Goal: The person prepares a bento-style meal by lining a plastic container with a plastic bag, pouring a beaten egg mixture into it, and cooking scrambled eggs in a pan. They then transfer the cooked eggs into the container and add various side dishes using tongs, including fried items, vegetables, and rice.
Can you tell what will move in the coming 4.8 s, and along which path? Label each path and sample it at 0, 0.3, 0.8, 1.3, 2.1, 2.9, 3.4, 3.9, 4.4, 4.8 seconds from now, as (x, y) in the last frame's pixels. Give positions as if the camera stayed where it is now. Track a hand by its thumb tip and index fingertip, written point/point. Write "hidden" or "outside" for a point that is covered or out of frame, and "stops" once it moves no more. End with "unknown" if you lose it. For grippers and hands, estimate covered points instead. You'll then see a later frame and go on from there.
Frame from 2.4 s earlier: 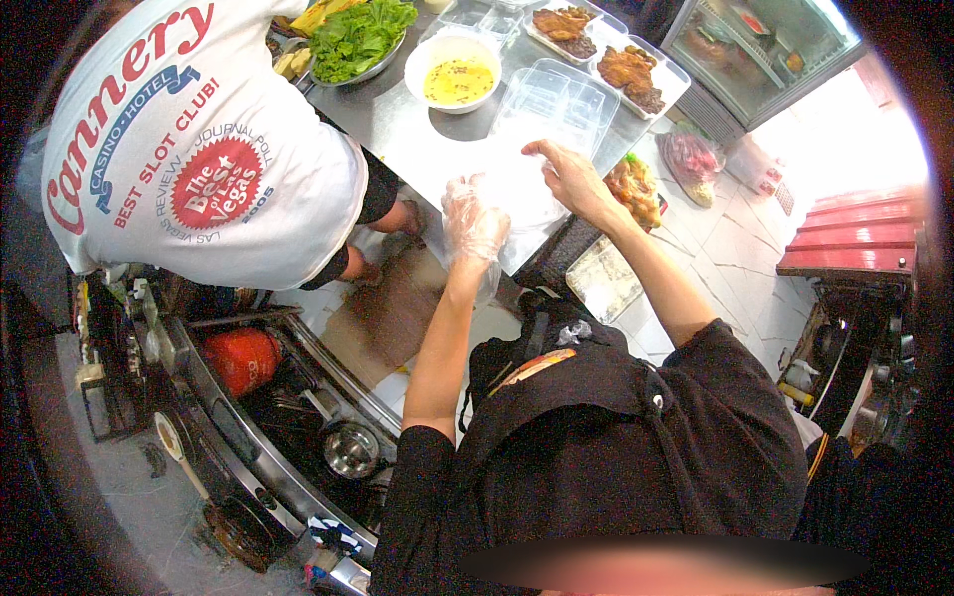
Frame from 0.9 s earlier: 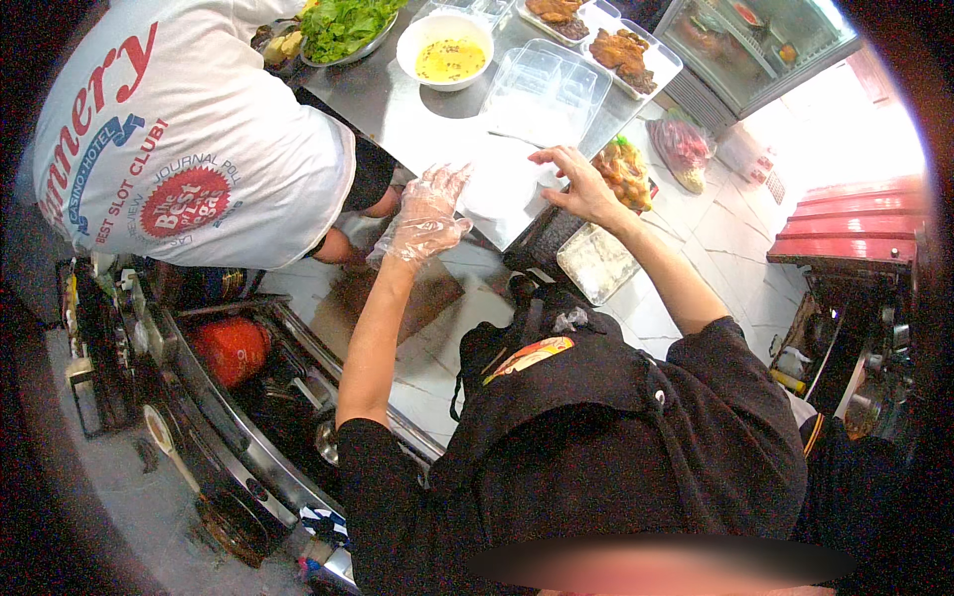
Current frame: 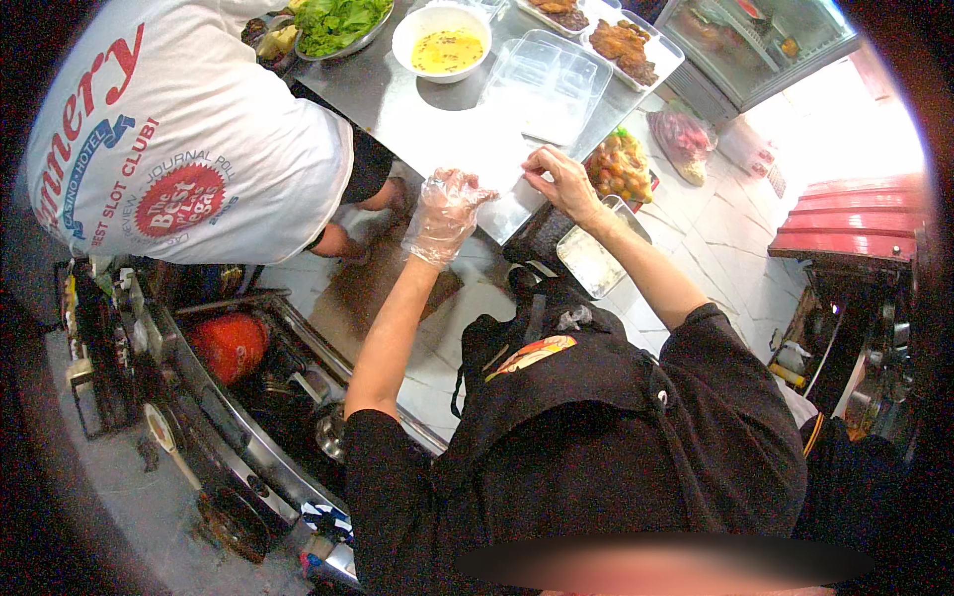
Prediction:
clear plastic bag: (504, 179) (500, 178) (480, 164) (475, 161) (484, 153) (492, 148) (476, 141) (458, 128) (460, 134) (458, 146)
left hand: (475, 201)/(487, 198) (465, 202)/(481, 198) (433, 171)/(434, 168) (422, 161)/(413, 156) (470, 193)/(473, 175) (491, 168)/(486, 159) (492, 161)/(479, 152) (466, 148)/(455, 148) (483, 186)/(485, 173) (444, 166)/(420, 153)
right hand: (528, 176)/(527, 166) (528, 177)/(527, 170) (517, 133)/(511, 132) (507, 131)/(504, 143) (523, 129)/(524, 127) (512, 143)/(508, 150) (509, 134)/(501, 135) (496, 153)/(499, 150) (510, 141)/(514, 133) (491, 141)/(495, 139)

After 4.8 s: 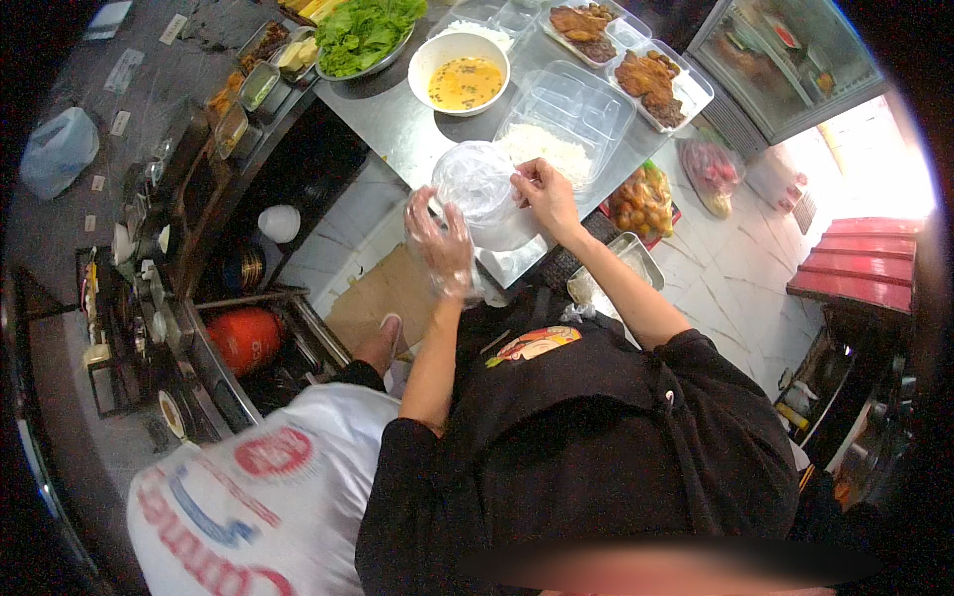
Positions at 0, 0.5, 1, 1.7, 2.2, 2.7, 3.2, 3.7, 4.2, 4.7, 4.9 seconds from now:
clear plastic bag: (477, 182) (453, 167) (436, 167) (423, 165) (419, 146) (422, 139) (374, 128) (400, 91) (426, 81) stops
round clear plastic container: (475, 186) (451, 171) (433, 170) (417, 167) (414, 148) (420, 141) (373, 132) (397, 94) (420, 82) stops
white bowl: (459, 73) (459, 73) (459, 73) (459, 73) (459, 73) (468, 76) (474, 83) (486, 50) (472, 36) (461, 36) (462, 34)
left hand: (461, 203)/(438, 188) (439, 137)/(432, 145) (440, 138)/(439, 142) (411, 165)/(406, 164) (399, 173)/(396, 149) (409, 174)/(402, 163) (362, 151)/(357, 140) (394, 113)/(387, 107) (425, 103)/(424, 100) stops
right hand: (511, 179)/(516, 175) (496, 163)/(498, 169) (489, 160)/(484, 167) (476, 183)/(491, 174) (472, 167)/(482, 160) (501, 52)/(516, 44) (513, 84)/(514, 76) (529, 68)/(541, 63) (513, 55)/(538, 49) (506, 57)/(528, 48) (509, 56)/(529, 48)

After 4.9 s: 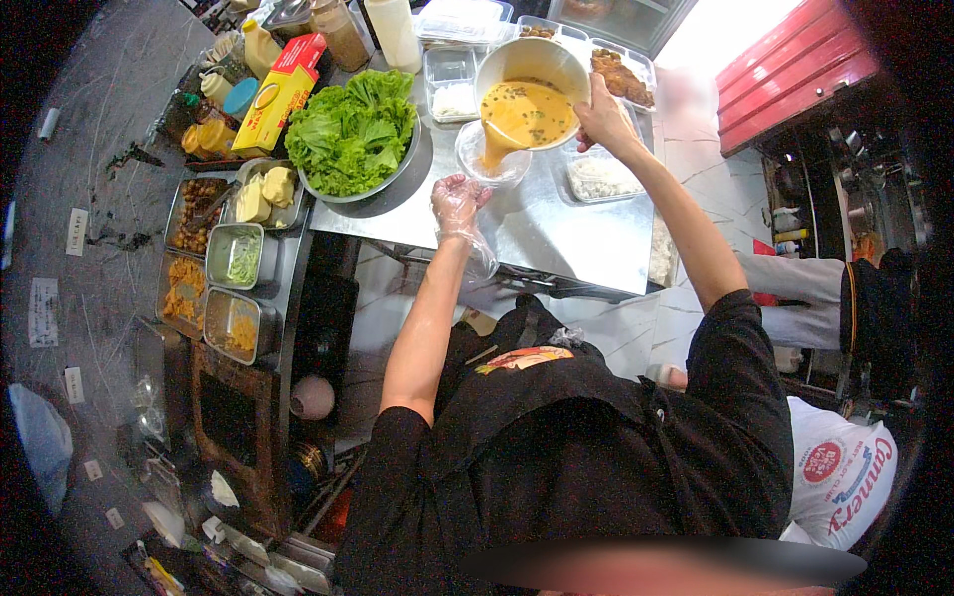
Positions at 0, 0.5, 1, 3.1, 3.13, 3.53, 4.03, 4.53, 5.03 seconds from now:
white bowl: (532, 94) (531, 93) (525, 91) (452, 86) (421, 118) (321, 483) (367, 377) (473, 237) (457, 232)
left hand: (475, 181)/(461, 176) (474, 180)/(463, 175) (476, 179)/(463, 174) (379, 269)/(371, 264) (362, 287)/(346, 284) (347, 504)/(330, 514) (331, 506)/(330, 499) (350, 392)/(356, 390) (386, 355)/(390, 353)
right hand: (580, 104)/(583, 91) (581, 102)/(582, 80) (575, 104)/(580, 71) (518, 106)/(513, 111) (491, 130)/(483, 130) (328, 443)/(309, 433) (400, 369)/(400, 370) (488, 260)/(488, 260) (468, 259)/(472, 264)

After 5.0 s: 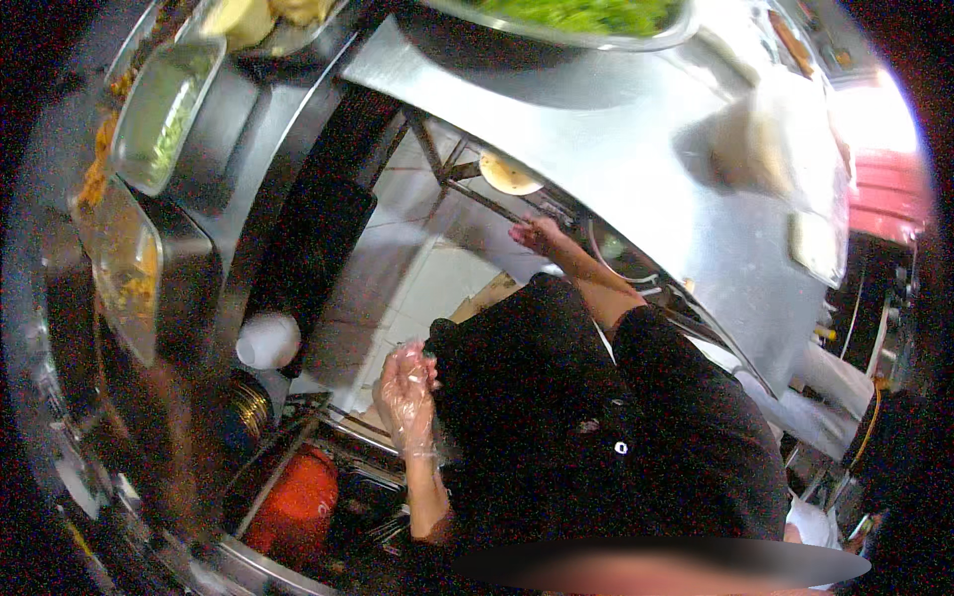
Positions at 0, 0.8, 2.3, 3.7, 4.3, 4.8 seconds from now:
clear plastic bag: (775, 142) (757, 120) (789, 111) (764, 108) (739, 111) (733, 109)
left hand: (414, 353)/(418, 347) (688, 71)/(662, 61) (704, 78)/(747, 121) (708, 118)/(712, 122) (683, 102)/(671, 87) (692, 84)/(674, 74)
right hand: (519, 212)/(518, 218) (753, 102)/(746, 101) (802, 125)/(790, 111) (745, 147)/(720, 187) (707, 85)/(713, 107) (689, 43)/(676, 40)

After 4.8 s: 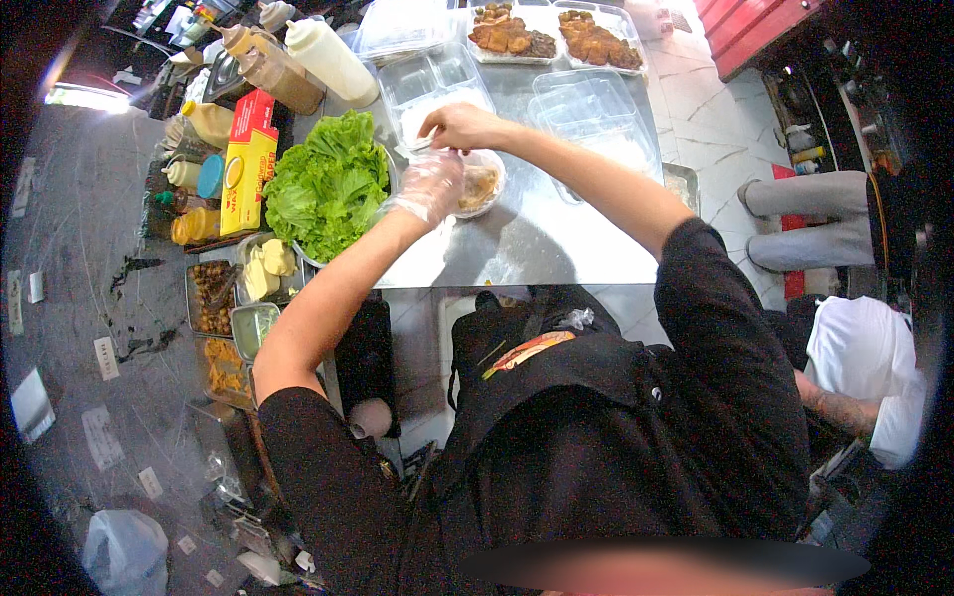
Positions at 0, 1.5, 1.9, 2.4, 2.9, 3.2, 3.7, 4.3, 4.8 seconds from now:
clear plastic bag: (471, 182) (475, 164) (476, 163) (467, 156) (468, 155) (467, 159) (469, 156) (474, 158) (494, 175)
left hand: (458, 173)/(447, 174) (477, 164)/(486, 162) (472, 162)/(481, 153) (486, 158)/(488, 148) (485, 163)/(486, 158) (486, 164)/(490, 156) (484, 169)/(486, 172) (478, 169)/(469, 173) (479, 171)/(476, 163)
right hand: (439, 150)/(437, 148) (493, 182)/(492, 158) (494, 167)/(501, 171) (483, 165)/(488, 150) (482, 166)/(491, 144) (479, 165)/(486, 149) (480, 174)/(493, 164) (471, 160)/(483, 171) (468, 161)/(490, 172)

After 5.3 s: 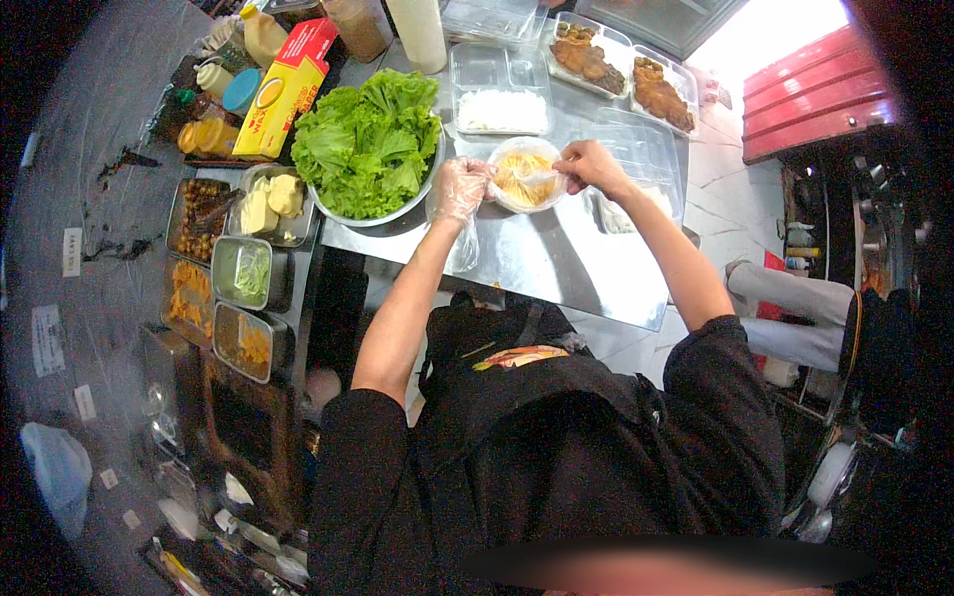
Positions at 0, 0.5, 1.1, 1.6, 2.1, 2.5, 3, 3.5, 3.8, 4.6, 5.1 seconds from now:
clear plastic bag: (525, 174) (517, 163) (526, 169) (532, 177) (560, 148) (562, 156) hidden hidden hidden hidden hidden
round clear plastic container: (525, 176) (528, 176) (531, 176) (543, 193) (505, 181) hidden hidden hidden hidden hidden hidden
black tongs: hidden hidden hidden hidden hidden hidden hidden outside outside outside (428, 564)
left hand: (492, 165)/(485, 172) (565, 181)/(544, 162) (551, 199)/(499, 158) (544, 162)/(518, 139) (530, 192)/(458, 146) (480, 277)/(423, 260) (452, 490)/(427, 501) outside outside outside outside
right hand: (552, 162)/(557, 165) (532, 194)/(531, 173) (540, 170)/(537, 144) (526, 175)/(521, 154) (572, 103)/(580, 100) (562, 101)/(574, 99) (519, 104)/(514, 72) (453, 376)/(434, 400) (407, 545)/(388, 573) outside outside

